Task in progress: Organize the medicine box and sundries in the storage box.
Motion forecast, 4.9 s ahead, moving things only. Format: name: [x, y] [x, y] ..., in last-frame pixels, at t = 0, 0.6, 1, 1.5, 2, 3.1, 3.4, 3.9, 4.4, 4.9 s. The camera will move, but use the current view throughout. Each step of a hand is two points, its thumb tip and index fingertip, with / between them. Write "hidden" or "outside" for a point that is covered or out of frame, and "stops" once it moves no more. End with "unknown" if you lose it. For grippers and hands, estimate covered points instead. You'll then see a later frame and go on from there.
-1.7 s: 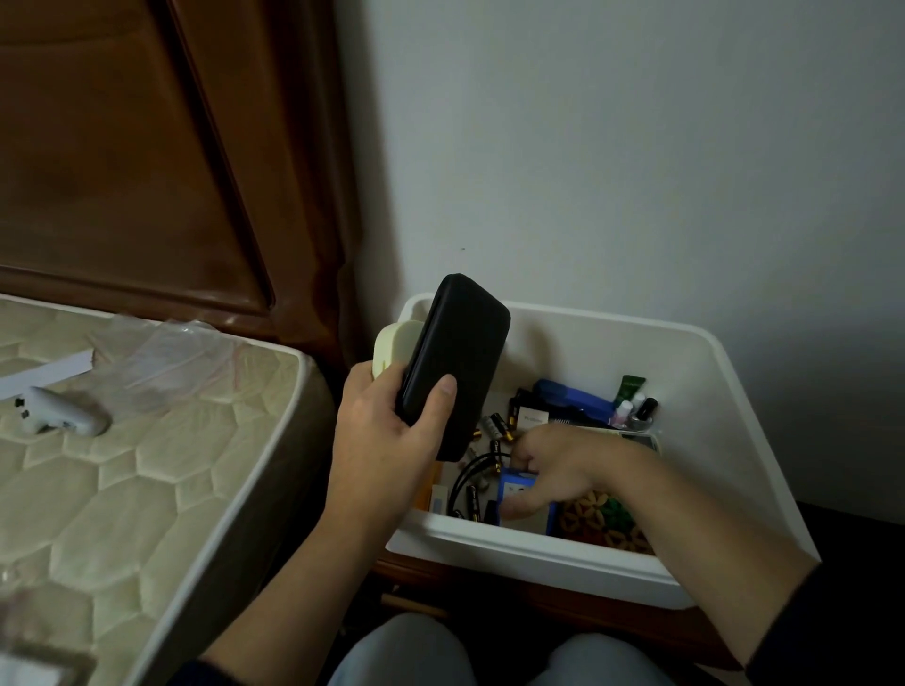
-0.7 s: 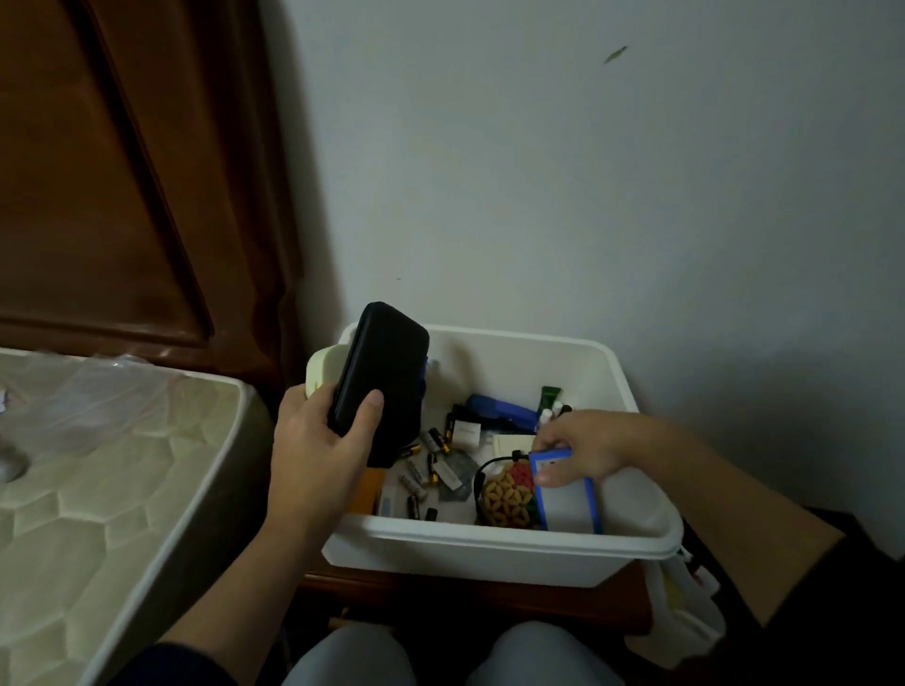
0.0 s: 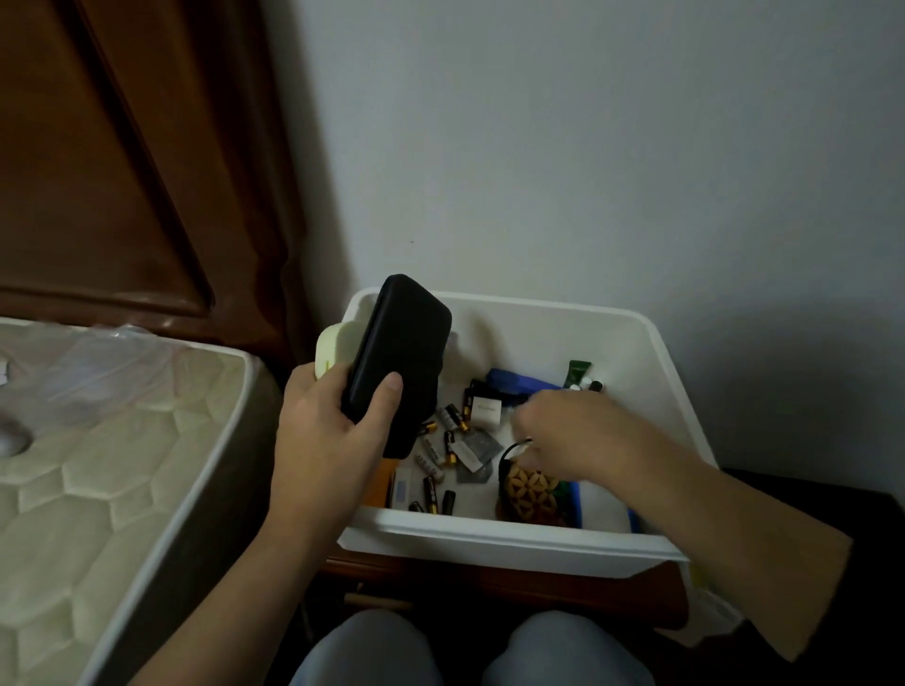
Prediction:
black rectangular case: [402, 361] [378, 343] stops
cream rounded square case: [338, 348] [314, 338] stops
coiled black cable: [512, 453] [514, 423] stops
left hand: [389, 376]/[378, 375] [369, 362]/[365, 371] [372, 363]/[366, 368] [372, 364]/[363, 363] [371, 361]/[363, 370] [368, 360]/[362, 367] stops
right hand: [526, 458]/[532, 449] [440, 527]/[420, 526] [446, 456]/[428, 444] [431, 508]/[414, 478] [432, 486]/[418, 470] [419, 522]/[403, 462] [418, 517]/[408, 456] [419, 505]/[412, 453] [442, 453]/[414, 440] [436, 460]/[420, 427]

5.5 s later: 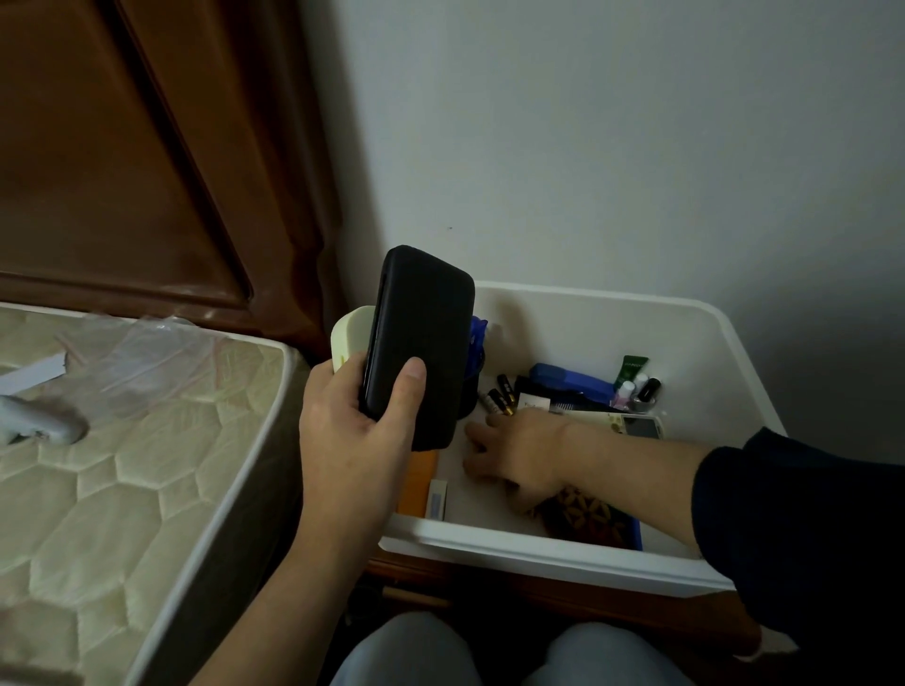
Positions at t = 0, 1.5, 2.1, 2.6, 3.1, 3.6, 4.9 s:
black rectangular case: [421, 344] [446, 353] [445, 354] [414, 352] [431, 390] [506, 461] [472, 483]
cream rounded square case: [352, 335] hidden hidden hidden hidden [395, 361] [394, 363]
left hand: [413, 365]/[404, 365] [419, 369]/[409, 367] [415, 370]/[404, 366] [417, 369]/[406, 368] [450, 386]/[431, 362] [420, 382]/[405, 330] [411, 389]/[409, 339]
right hand: [507, 496]/[469, 461] [629, 440]/[618, 436] [547, 428]/[537, 411] [506, 434]/[496, 393] [481, 360]/[470, 336] [519, 411]/[527, 405] [524, 505]/[521, 485]

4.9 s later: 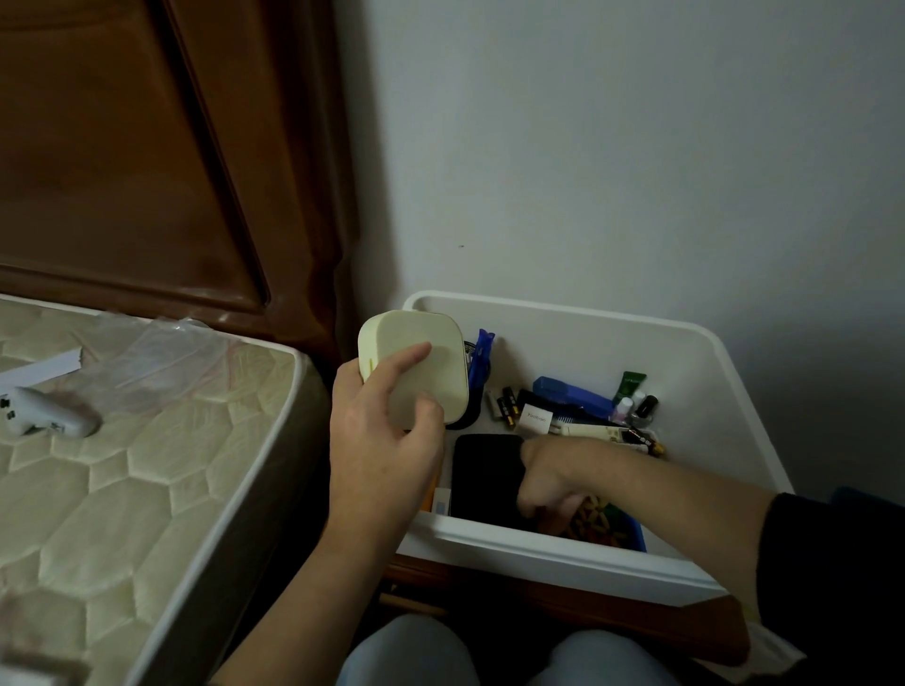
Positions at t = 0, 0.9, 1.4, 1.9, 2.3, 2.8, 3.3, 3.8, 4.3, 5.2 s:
black rectangular case: [489, 478] [498, 449] stops
cream rounded square case: [414, 368] [410, 367] [410, 367] [411, 367] [410, 366] [468, 400] [500, 471] [507, 491] [505, 493] [499, 497]
small pale blue box with QR code: hidden [486, 471] [477, 485] [477, 485] [463, 489] [606, 412] [662, 412] [660, 415] [655, 417] [609, 500]
left hand: [428, 393]/[430, 347] [417, 395]/[424, 346] [418, 398]/[423, 345] [418, 399]/[425, 348] [416, 393]/[424, 346] [464, 381]/[435, 327] [494, 444]/[493, 407] [479, 477]/[487, 432] [541, 519]/[520, 442] [556, 482]/[536, 450]
right hand: [526, 512]/[523, 493] [477, 453]/[470, 437] [530, 503]/[468, 430] [491, 526]/[468, 410] [470, 521]/[465, 466] [602, 457]/[613, 408] [645, 450]/[668, 407] [645, 450]/[665, 410] [642, 449]/[665, 410] [607, 529]/[598, 478]

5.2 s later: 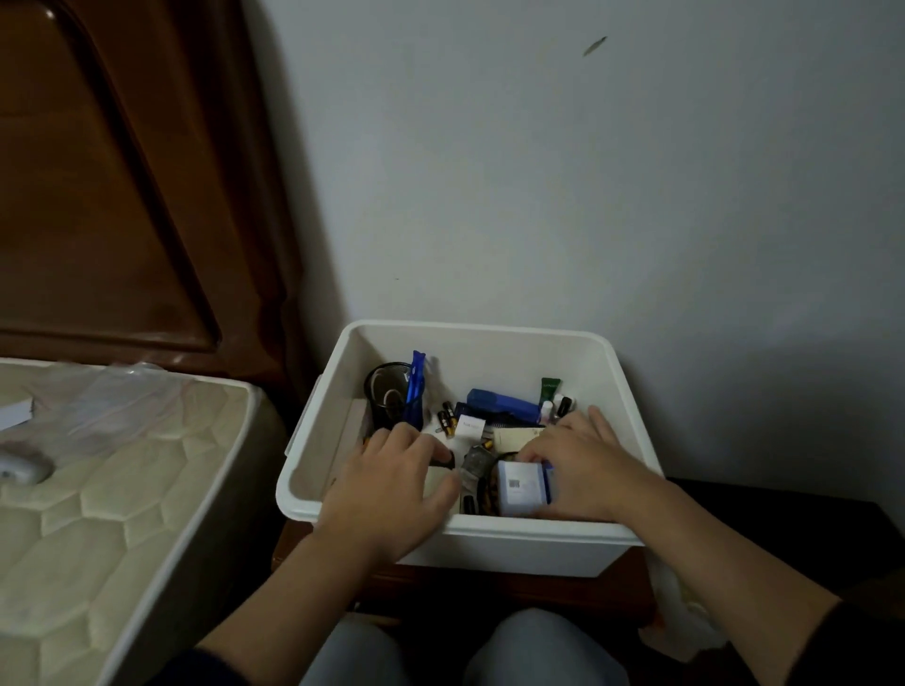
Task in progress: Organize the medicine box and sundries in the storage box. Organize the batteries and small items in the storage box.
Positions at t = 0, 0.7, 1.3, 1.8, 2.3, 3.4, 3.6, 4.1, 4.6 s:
white charger plug: [470, 429] [470, 429] [470, 429] [468, 429] [464, 431] [463, 401] [482, 418] [481, 489] [475, 532]
left hand: [463, 470]/[454, 448] [453, 485]/[454, 483] [455, 486]/[454, 489] [445, 436]/[445, 428] [419, 504]/[423, 448] [363, 414]/[324, 365] [403, 436]/[406, 394] [464, 496]/[450, 449] [447, 509]/[457, 469]
right hand: [520, 511]/[517, 470] [522, 516]/[516, 484] [505, 508]/[515, 502] [481, 432]/[475, 409] [480, 438]/[475, 422] [458, 405]/[461, 383] [475, 425]/[474, 400] [482, 492]/[471, 467] [464, 535]/[458, 521]

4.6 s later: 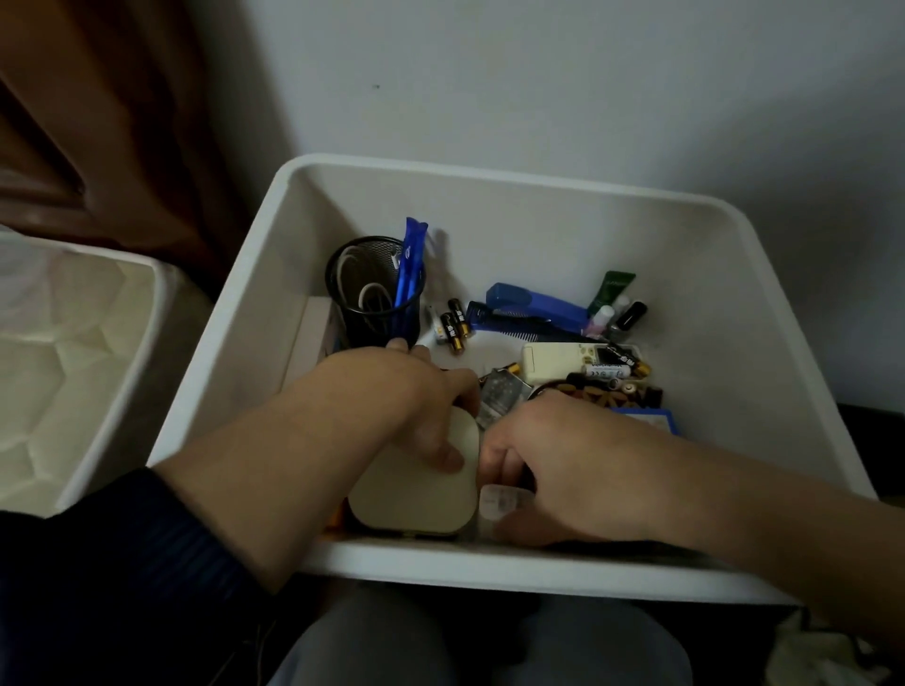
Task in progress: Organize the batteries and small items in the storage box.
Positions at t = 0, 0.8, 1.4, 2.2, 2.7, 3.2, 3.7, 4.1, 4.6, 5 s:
silver blister pack: [501, 396] [498, 397] [498, 392] [583, 463] stops
bunch of batteries: [452, 325] [452, 325] [452, 325] [452, 325] [503, 317] [564, 306] hidden hidden hidden [452, 266]
black and gold battery: [506, 371] hidden hidden [495, 386] [594, 253] [580, 302] hidden hidden hidden hidden
white-labelled batteries: [611, 369] [611, 369] [611, 369] [611, 369] [611, 369] [611, 369] [598, 364] [599, 345] [601, 318] [490, 187]
left hand: [458, 467]/[469, 400] [447, 460]/[463, 400] [445, 388]/[439, 388] [457, 382]/[445, 388] [504, 349]/[503, 339] [571, 249]/[591, 273] [532, 282]/[541, 295] [521, 272]/[527, 281] [511, 256]/[519, 275] [486, 167]/[521, 204]
right hand: [489, 521]/[479, 497] [534, 372]/[506, 373] [487, 415]/[492, 387] [514, 379]/[506, 368] [592, 280]/[591, 228] [602, 295]/[613, 273] [626, 363]/[600, 343] [623, 367]/[608, 341] [597, 332]/[605, 312] [455, 219]/[469, 195]

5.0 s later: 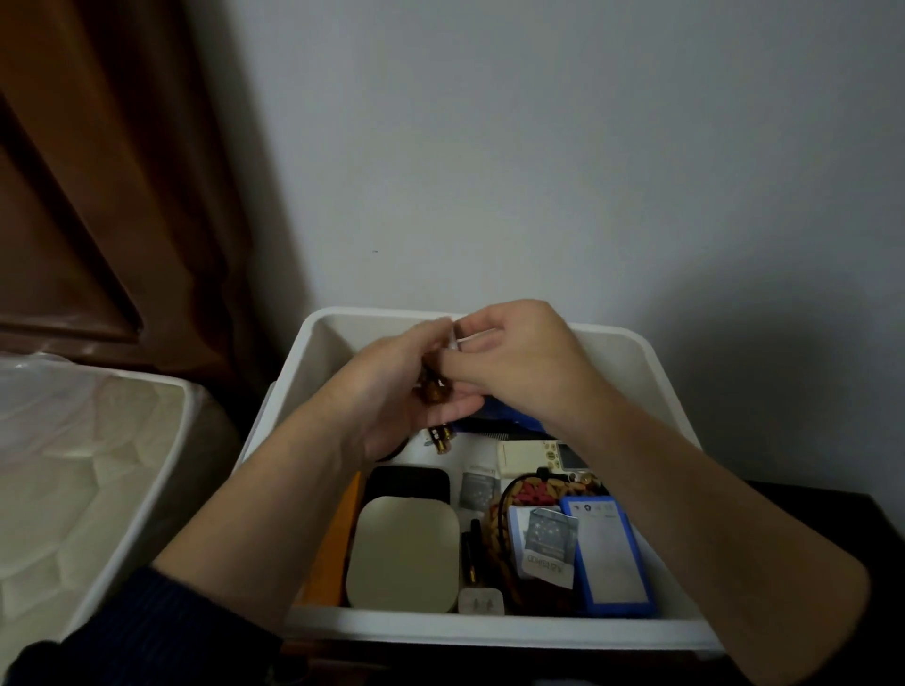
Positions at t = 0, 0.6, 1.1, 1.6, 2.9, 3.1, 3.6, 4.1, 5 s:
bunch of batteries: [434, 385] [379, 373] hidden hidden [392, 420] [400, 422] [371, 363] stops
pair of black and gold batteries: [440, 437] [426, 426] hidden hidden [440, 369] [397, 398] [370, 352] stops
left hand: [454, 323]/[480, 345] [375, 352]/[367, 375] [367, 361]/[357, 378] [368, 364]/[358, 379] [412, 365]/[437, 396] [418, 353]/[439, 401] [372, 350]/[363, 386] [366, 352]/[363, 380] [373, 353]/[368, 385]
right hand: [433, 361]/[443, 342] [428, 436]/[431, 432] [410, 445]/[420, 428] [430, 440]/[432, 419] [447, 347]/[446, 331] [402, 375]/[403, 352] [456, 408]/[453, 409] [468, 423]/[455, 420] [471, 426]/[463, 426]

